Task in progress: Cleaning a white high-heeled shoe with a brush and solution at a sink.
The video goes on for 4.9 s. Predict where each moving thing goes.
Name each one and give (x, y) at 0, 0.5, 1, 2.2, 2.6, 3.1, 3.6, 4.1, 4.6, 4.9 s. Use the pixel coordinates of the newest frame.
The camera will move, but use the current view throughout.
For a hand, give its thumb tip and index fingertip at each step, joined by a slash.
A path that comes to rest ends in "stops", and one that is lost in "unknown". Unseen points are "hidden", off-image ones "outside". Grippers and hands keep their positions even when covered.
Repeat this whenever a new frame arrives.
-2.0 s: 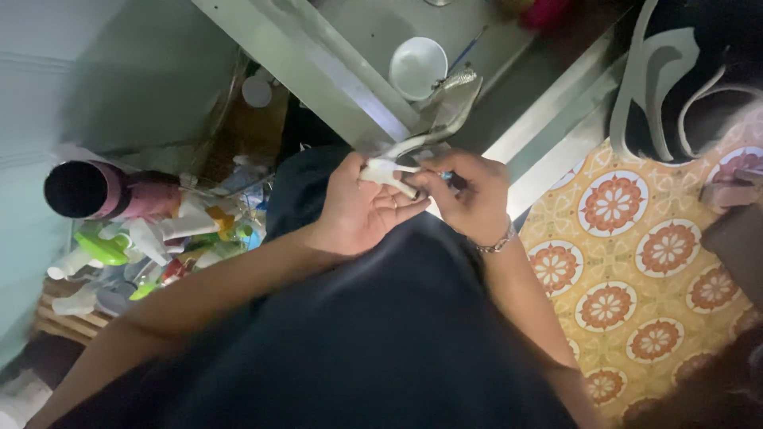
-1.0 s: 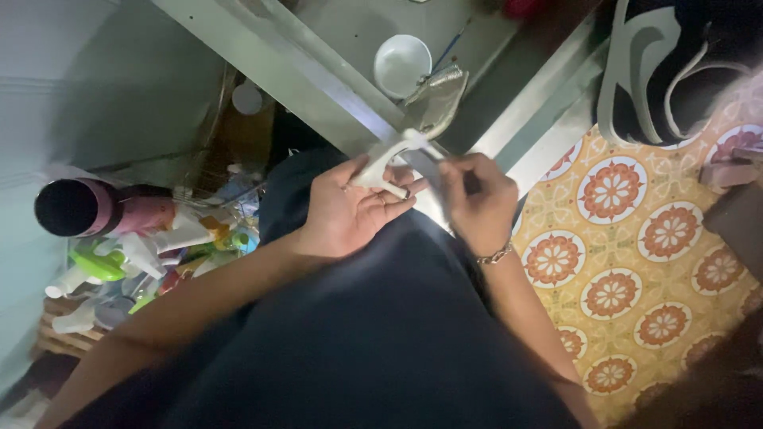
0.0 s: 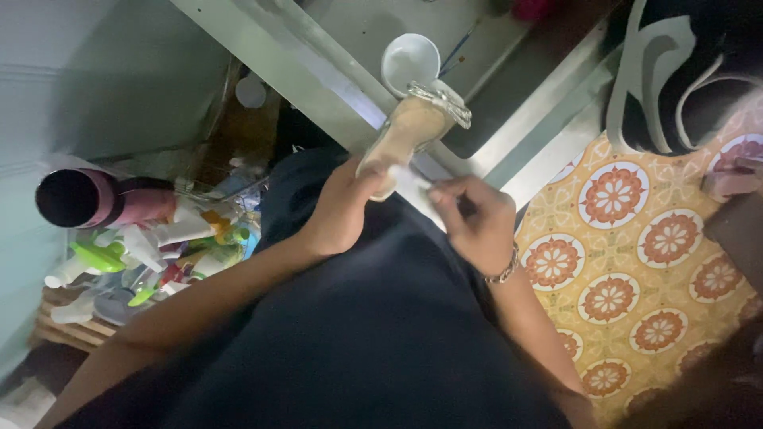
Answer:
white high-heeled shoe with bow: (408, 133) (406, 136) (410, 135) (406, 138) (412, 142) (413, 140) (409, 140) (414, 156) (433, 146) (439, 158)
blue and white toothbrush: (426, 186) (438, 155) (412, 180) (420, 164) (403, 187) (423, 164) (448, 163) (511, 128) (545, 193) (554, 225)
left hand: (372, 166)/(393, 163) (378, 175)/(383, 164) (374, 174)/(384, 163) (383, 183)/(389, 166) (384, 185)/(392, 165) (389, 189)/(389, 171) (383, 182)/(389, 167) (367, 173)/(379, 158) (414, 159)/(411, 142) (419, 166)/(418, 167)
right hand: (436, 186)/(444, 188) (433, 169)/(443, 175) (421, 182)/(431, 183) (420, 177)/(430, 179) (418, 184)/(424, 184) (425, 181)/(430, 182) (461, 173)/(461, 175) (482, 148)/(469, 148) (490, 187)/(487, 186) (497, 209)/(502, 186)

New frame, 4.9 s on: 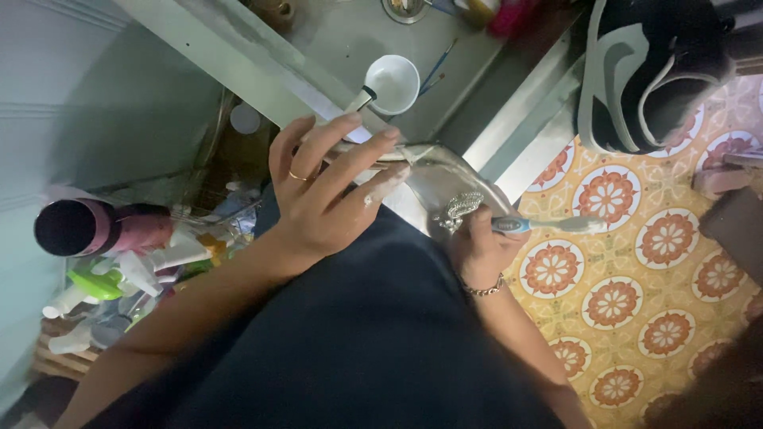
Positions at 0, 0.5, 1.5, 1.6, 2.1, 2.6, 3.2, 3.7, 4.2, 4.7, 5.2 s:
white high-heeled shoe with bow: (420, 163) (424, 166) (423, 139) (419, 136) (400, 131) (388, 138) (391, 127) (386, 125) (368, 151) (383, 73) outside
blue and white toothbrush: (536, 224) (537, 230) (484, 262) (474, 255) (441, 239) (431, 233) (421, 227) (420, 232) (443, 220) (499, 122) outside
left hand: (396, 171)/(394, 171) (410, 180)/(416, 169) (398, 181)/(410, 168) (399, 182)/(412, 172) (406, 182)/(420, 176) (406, 183)/(409, 183) (398, 169)/(398, 133) (396, 176)/(399, 162) (392, 184)/(404, 188) (323, 80)/(304, 52) (272, 12)/outside
right hand: (481, 210)/(485, 188) (482, 212)/(477, 197) (476, 227)/(485, 203) (465, 233)/(477, 205) (439, 189)/(450, 182) (432, 193)/(436, 178) (432, 195)/(426, 170) (429, 195)/(426, 174) (423, 197)/(433, 169) (462, 104)/(460, 101) outside

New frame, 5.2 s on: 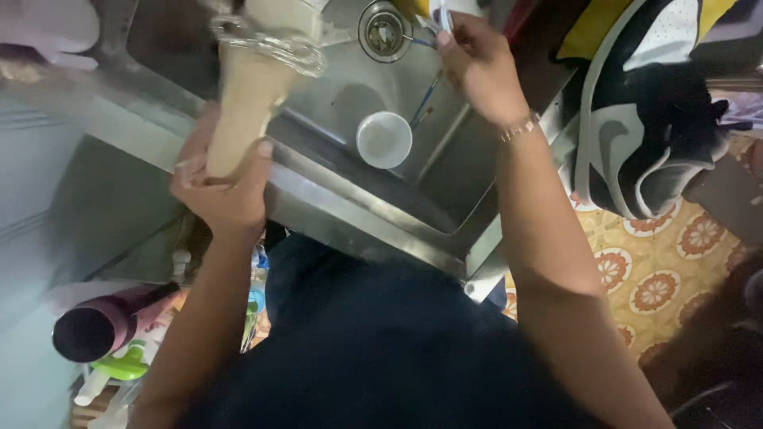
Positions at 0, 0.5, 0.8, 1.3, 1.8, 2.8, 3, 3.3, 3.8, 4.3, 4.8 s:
white high-heeled shoe with bow: (255, 77) (271, 64) (276, 63) (288, 72) (286, 76) (310, 124) (358, 173) (409, 208) (404, 218) (403, 213) (401, 210)
blue and white toothbrush: (444, 17) (360, 67) stops
blue paintbrush with orange bristles: (420, 120) (430, 84) (436, 64) (444, 32) (448, 306) (420, 117) (467, 172) (462, 204) (457, 198) (445, 212) (431, 202)
left hand: (273, 148)/(244, 116) (279, 120)/(236, 94) (286, 116)/(244, 93) (296, 120)/(262, 93) (293, 127)/(247, 92) (316, 172)/(290, 192) (365, 219)/(346, 241) (404, 252)/(382, 249) (400, 266)/(384, 219) (403, 254)/(385, 230) (402, 255)/(385, 225)
right hand: (434, 47)/(431, 42) (435, 79)/(445, 79) (429, 101)/(442, 96) (455, 52)/(461, 42) (416, 271)/(414, 266) (405, 133)/(399, 127) (475, 202)/(472, 196) (473, 231)/(472, 220) (468, 219)/(462, 203) (438, 241)/(441, 226) (430, 238)/(424, 223)

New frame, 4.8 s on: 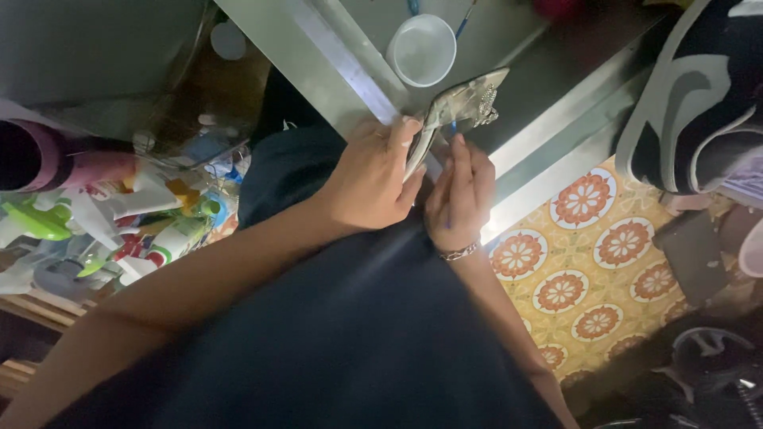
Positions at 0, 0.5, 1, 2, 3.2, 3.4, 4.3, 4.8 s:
white high-heeled shoe with bow: (440, 114) (443, 111) (441, 109) (444, 107) (450, 118) (445, 114) (443, 130) (428, 137)
blue paintbrush with orange bristles: (453, 141) (446, 182) (458, 132) (464, 118) (458, 145) (465, 124) outside outside
left hand: (418, 171)/(419, 124) (417, 174)/(419, 122) (418, 168)/(420, 115) (418, 171)/(422, 106) (420, 174)/(425, 122) (418, 174)/(423, 120) (420, 177)/(415, 145) (399, 189)/(404, 150)
right hand: (453, 162)/(459, 137) (425, 237)/(444, 124) (455, 147)/(460, 137) (470, 138)/(470, 128) (483, 150)/(475, 145) (478, 137)/(477, 133) outside outside

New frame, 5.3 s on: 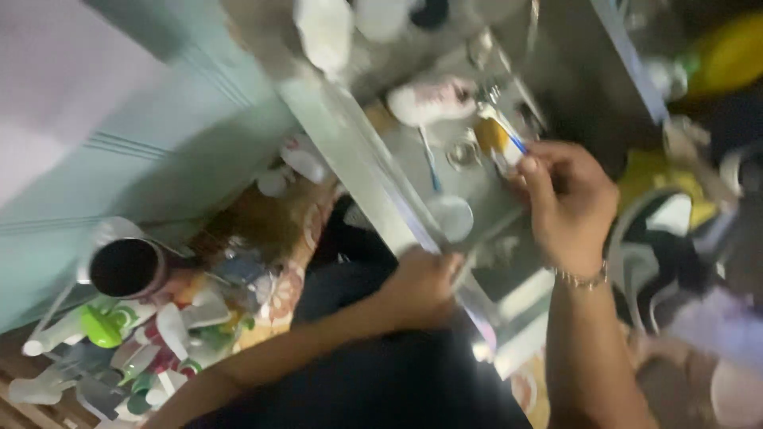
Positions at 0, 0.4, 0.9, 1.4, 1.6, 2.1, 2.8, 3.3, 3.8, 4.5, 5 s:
white high-heeled shoe with bow: (475, 260) (486, 241) (488, 247) (486, 254) (490, 253) (486, 251) (487, 249) (484, 252) (486, 254) (482, 253) (488, 259)
blue paintbrush with orange bristles: (514, 138) (506, 294) (494, 265) (492, 266) (492, 262) (486, 263) (489, 260) (487, 264) (482, 270) stops
left hand: (459, 288)/(458, 270) (459, 275)/(465, 249) (460, 281)/(472, 246) (458, 295)/(474, 247) (456, 297)/(475, 248) (456, 300)/(472, 250) (452, 300)/(469, 252) (450, 298)/(468, 254) (453, 300)/(467, 256) (449, 299)/(466, 252) (455, 294)/(474, 257)
right hand: (521, 164)/(523, 156) (522, 309)/(516, 304) (498, 276)/(497, 272) (493, 275)/(489, 274) (491, 271)/(480, 272) (485, 268)/(478, 268) (484, 267)/(477, 268) (484, 269)/(479, 268) (481, 275)/(475, 275) (483, 271)/(477, 273) (485, 280)/(488, 278)

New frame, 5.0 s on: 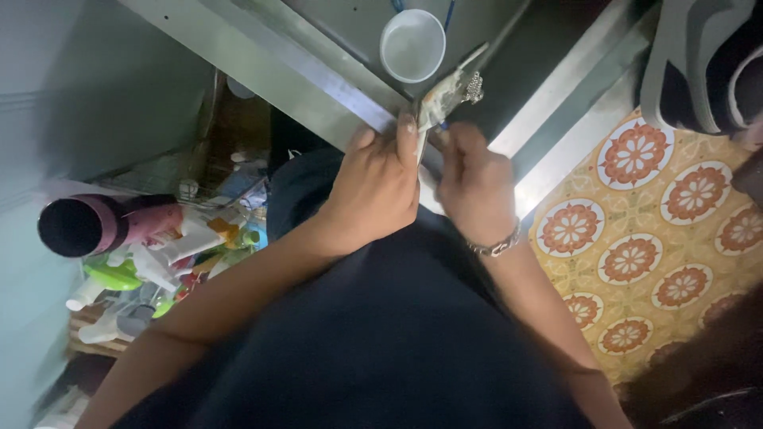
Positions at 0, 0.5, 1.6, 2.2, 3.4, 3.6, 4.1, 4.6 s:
right hand: (444, 136)/(449, 131) (454, 125)/(457, 115) (442, 138)/(440, 142) (445, 132)/(440, 135) (446, 122)/(447, 126) (446, 123)/(446, 128) (440, 129)/(441, 136) (438, 123)/(436, 133)

